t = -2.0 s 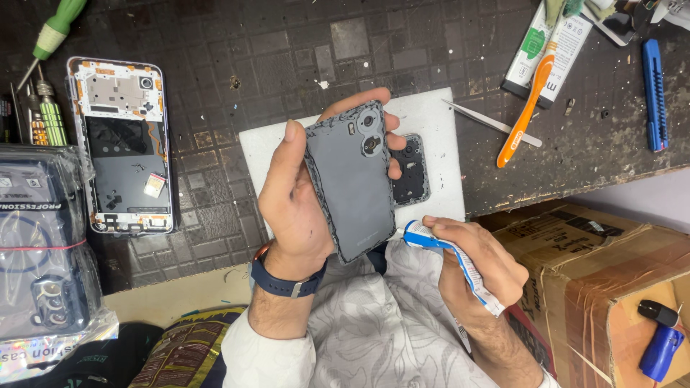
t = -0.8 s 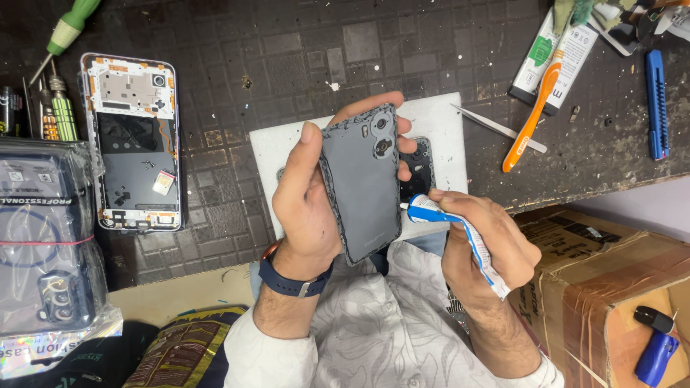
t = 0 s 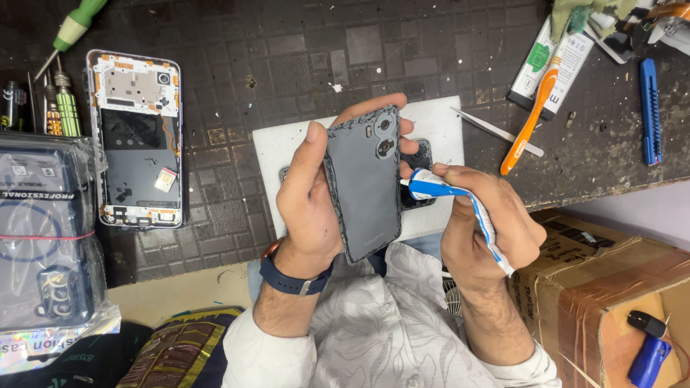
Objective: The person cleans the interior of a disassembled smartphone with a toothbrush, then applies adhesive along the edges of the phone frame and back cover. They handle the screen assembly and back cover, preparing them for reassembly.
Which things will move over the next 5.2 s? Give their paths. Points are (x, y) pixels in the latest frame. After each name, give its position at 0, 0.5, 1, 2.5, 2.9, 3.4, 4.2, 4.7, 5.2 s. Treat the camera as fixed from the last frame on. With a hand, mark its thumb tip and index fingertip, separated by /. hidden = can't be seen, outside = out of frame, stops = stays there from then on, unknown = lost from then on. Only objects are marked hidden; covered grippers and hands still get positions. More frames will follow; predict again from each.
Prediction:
phone back cover (grey inside, gold outside): (363, 183) (364, 184) (367, 186) (374, 193) (374, 193) (377, 198) (377, 203) (378, 205) (378, 209)
blue and white glue tube: (468, 203) (469, 195) (476, 185) (493, 175) (496, 179) (501, 176) (508, 172) (508, 170) (497, 176)
left hand: (310, 121)/(395, 108) (310, 122)/(394, 99) (311, 125)/(399, 105) (322, 122)/(410, 117) (325, 122)/(412, 119) (331, 122)/(417, 122) (333, 125)/(420, 126) stops
right hand: (457, 176)/(456, 169) (458, 168)/(458, 161) (466, 158)/(466, 155) (487, 149)/(483, 142) (489, 157)/(492, 144) (497, 153)/(501, 139) (505, 149)/(506, 135) (500, 147)/(506, 132) (495, 146)/(496, 130)

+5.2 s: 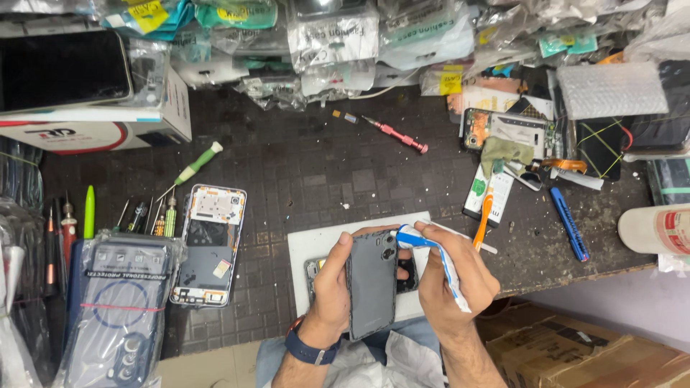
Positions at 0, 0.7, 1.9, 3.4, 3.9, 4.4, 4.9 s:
blue and white glue tube: (440, 252) (421, 259) (416, 264) (548, 226) stops
left hand: (342, 230)/(396, 230) (345, 232)/(392, 232) (346, 232)/(394, 228) (417, 302)/(408, 249) (421, 306)/(407, 250) (420, 304)/(405, 249) (419, 301)/(402, 251)
right hand: (436, 235)/(432, 225) (416, 243)/(410, 231) (410, 249)/(404, 236) (533, 244)/(563, 245) (530, 241)/(550, 241) (528, 239)/(545, 239) (528, 238)/(545, 238)

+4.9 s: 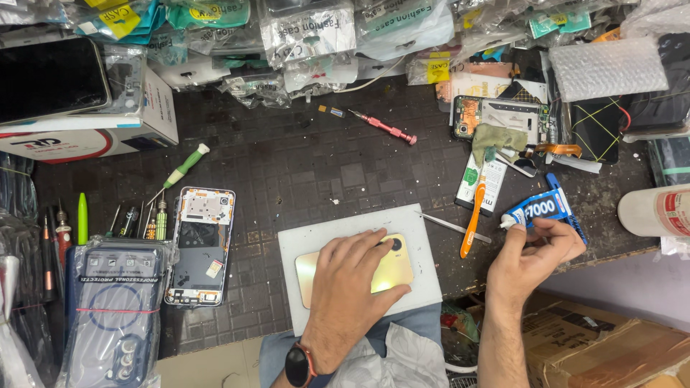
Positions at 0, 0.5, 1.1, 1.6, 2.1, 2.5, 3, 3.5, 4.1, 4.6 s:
left hand: (406, 295)/(388, 245) (405, 295)/(386, 246) (385, 290)/(380, 241) (367, 281)/(348, 230) (359, 289)/(352, 234) (363, 292)/(355, 238) (370, 303)/(357, 240) (365, 309)/(362, 252) (361, 301)/(364, 265) (355, 298)/(353, 257)
right hand: (520, 227)/(537, 227) (493, 240)/(505, 237) (398, 272)/(391, 255) (374, 277)/(365, 237) (367, 287)/(363, 237) (370, 292)/(372, 238) (372, 301)/(372, 239) (368, 298)/(370, 239) (367, 293)/(369, 235) (371, 292)/(363, 243)

